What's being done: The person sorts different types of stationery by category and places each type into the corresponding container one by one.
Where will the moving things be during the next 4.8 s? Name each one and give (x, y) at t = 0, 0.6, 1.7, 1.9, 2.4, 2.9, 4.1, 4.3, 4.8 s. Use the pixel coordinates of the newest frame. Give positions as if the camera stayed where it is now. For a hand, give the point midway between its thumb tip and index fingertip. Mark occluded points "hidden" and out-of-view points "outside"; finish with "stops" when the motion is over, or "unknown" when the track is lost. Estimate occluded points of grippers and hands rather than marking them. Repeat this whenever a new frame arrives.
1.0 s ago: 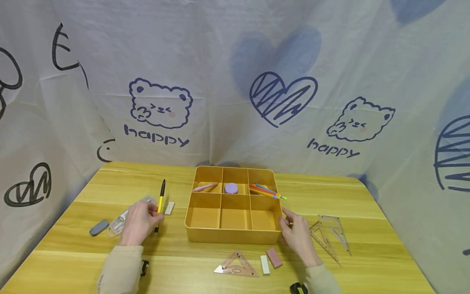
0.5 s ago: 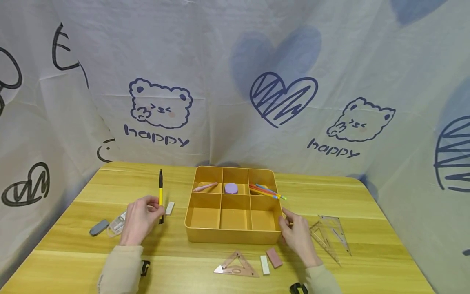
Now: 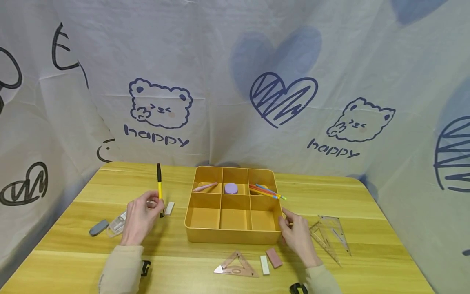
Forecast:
yellow and black pen: (160, 190) (162, 183) (164, 179) (167, 181) (177, 182) (188, 180) (194, 191) (194, 194) (197, 193)
left hand: (163, 195) (164, 188) (160, 185) (162, 186) (171, 186) (176, 185) (190, 194) stops

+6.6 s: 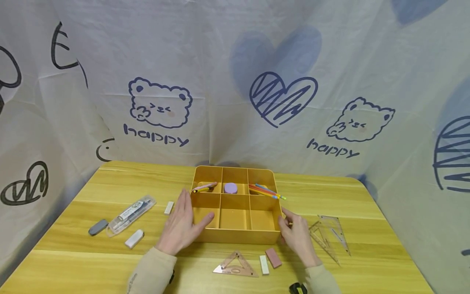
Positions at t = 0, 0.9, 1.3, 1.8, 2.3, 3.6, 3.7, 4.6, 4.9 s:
amber transparent set square: (322, 239) (322, 239) (321, 237) (319, 233) (316, 234) (318, 232) (318, 230) (316, 210) (319, 197)
right hand: (276, 208) (277, 209) (293, 214) (300, 228) (301, 230) (304, 231) (307, 229) (314, 194) (314, 193)

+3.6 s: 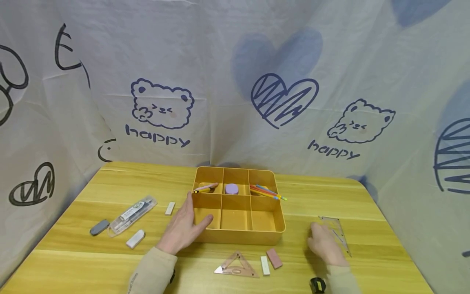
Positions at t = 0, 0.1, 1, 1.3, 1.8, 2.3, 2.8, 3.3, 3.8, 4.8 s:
amber transparent set square: (319, 233) (319, 231) (317, 211) (320, 198) (307, 198) (287, 211) (285, 215) (284, 216) (277, 216) (268, 218)
right hand: (305, 232) (307, 230) (315, 195) (315, 194) (305, 197) (285, 209) (281, 214) (284, 215) (281, 217) (273, 216)

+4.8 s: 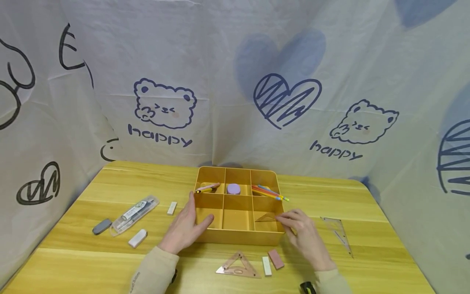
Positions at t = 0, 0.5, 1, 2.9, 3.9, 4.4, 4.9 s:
clear grey set square: (338, 232) (338, 232) (338, 232) hidden (314, 231) stops

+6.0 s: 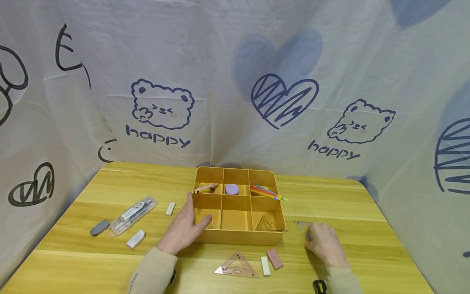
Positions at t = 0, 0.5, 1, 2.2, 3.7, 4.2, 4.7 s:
clear grey set square: (308, 230) (302, 231) (297, 233) (296, 232) (293, 226) stops
right hand: (306, 237) (301, 228) (298, 233) (294, 233) (286, 224) (285, 220) (285, 220)

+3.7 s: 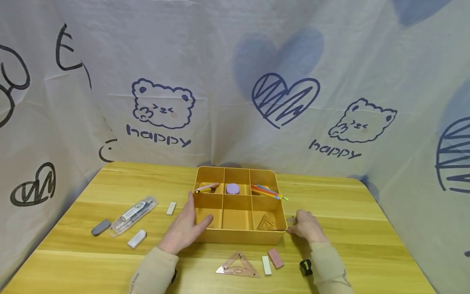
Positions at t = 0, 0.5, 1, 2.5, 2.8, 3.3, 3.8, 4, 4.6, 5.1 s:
clear grey set square: (294, 225) (294, 224) (295, 224) (303, 226) (307, 217) (316, 203) (319, 198) (315, 194) (310, 187) (290, 194)
right hand: (287, 224) (286, 220) (286, 219) (294, 214) (299, 204) (307, 190) (307, 190) (309, 187) (311, 188) (298, 197)

